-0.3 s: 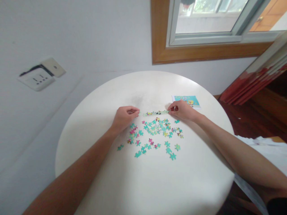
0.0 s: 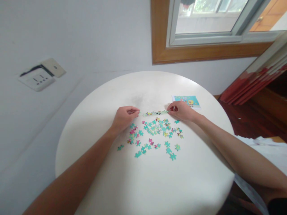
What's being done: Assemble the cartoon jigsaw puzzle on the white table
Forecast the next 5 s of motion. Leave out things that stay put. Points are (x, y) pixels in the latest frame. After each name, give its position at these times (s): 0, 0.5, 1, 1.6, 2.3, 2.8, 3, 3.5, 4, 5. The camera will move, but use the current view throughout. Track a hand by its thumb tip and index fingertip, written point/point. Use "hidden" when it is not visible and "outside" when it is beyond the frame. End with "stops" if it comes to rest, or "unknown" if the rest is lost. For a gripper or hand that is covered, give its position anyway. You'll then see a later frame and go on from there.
left hand: (140, 113)/(140, 112) (140, 112)/(140, 111) (139, 112)/(138, 111) (134, 110)/(134, 109) (133, 112)/(135, 111) (135, 113)/(135, 112) stops
right hand: (169, 113)/(168, 112) (171, 111)/(167, 113) (171, 110)/(168, 112) (174, 111)/(173, 115) (172, 108)/(173, 112) (172, 102)/(173, 110) (172, 102)/(172, 110) (171, 104)/(172, 111) (148, 127)/(145, 129) (148, 119)/(147, 123)

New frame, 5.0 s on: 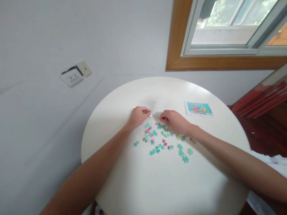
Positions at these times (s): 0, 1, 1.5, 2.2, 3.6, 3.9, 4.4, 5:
right hand: (163, 120)/(161, 123) (187, 104)/(184, 106) (187, 103)/(185, 106) (188, 102)/(186, 105) (187, 107)/(183, 108) (187, 105)/(184, 106) (187, 106)/(184, 106) (185, 106)/(182, 107)

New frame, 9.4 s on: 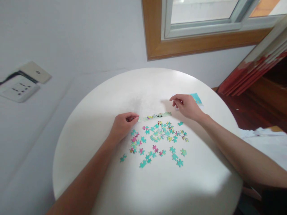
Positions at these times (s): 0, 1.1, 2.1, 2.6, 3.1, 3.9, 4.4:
right hand: (176, 101)/(170, 102) (176, 104)/(169, 104) (175, 104)/(169, 105) (175, 104)/(169, 106) (175, 105)/(169, 106) (175, 105)/(167, 107) (172, 106)/(167, 107)

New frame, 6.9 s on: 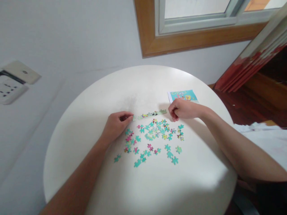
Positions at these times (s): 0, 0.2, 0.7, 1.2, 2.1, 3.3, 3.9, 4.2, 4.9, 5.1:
left hand: (133, 118)/(134, 117) (133, 117)/(134, 117) (135, 117)/(136, 116) (135, 117)/(136, 116) (136, 121)/(137, 116) (136, 121)/(136, 119) (136, 121)/(137, 119) (137, 121)/(136, 119) (131, 113)/(133, 115) (129, 113)/(131, 114)
right hand: (180, 115)/(176, 121) (179, 114)/(175, 119) (176, 112)/(173, 117) (175, 111)/(172, 116) (174, 109)/(169, 113) (165, 110)/(164, 111) (165, 112)/(165, 114) (165, 112)/(165, 114) (164, 100)/(165, 106) (169, 93)/(167, 97)

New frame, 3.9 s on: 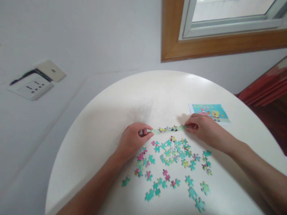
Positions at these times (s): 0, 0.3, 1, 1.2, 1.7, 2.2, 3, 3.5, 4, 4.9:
left hand: (151, 134)/(152, 131) (152, 134)/(151, 131) (148, 125)/(148, 127) (146, 124)/(146, 124) (150, 131)/(149, 128) (150, 131)/(150, 128) (140, 121)/(142, 119) (141, 122)/(144, 121) (144, 125)/(146, 123) (146, 128)/(147, 127)
right hand: (187, 129)/(186, 130) (186, 129)/(186, 130) (188, 115)/(188, 122) (197, 108)/(192, 111) (192, 120)/(189, 121) (189, 126)/(186, 128) (194, 114)/(190, 116) stops

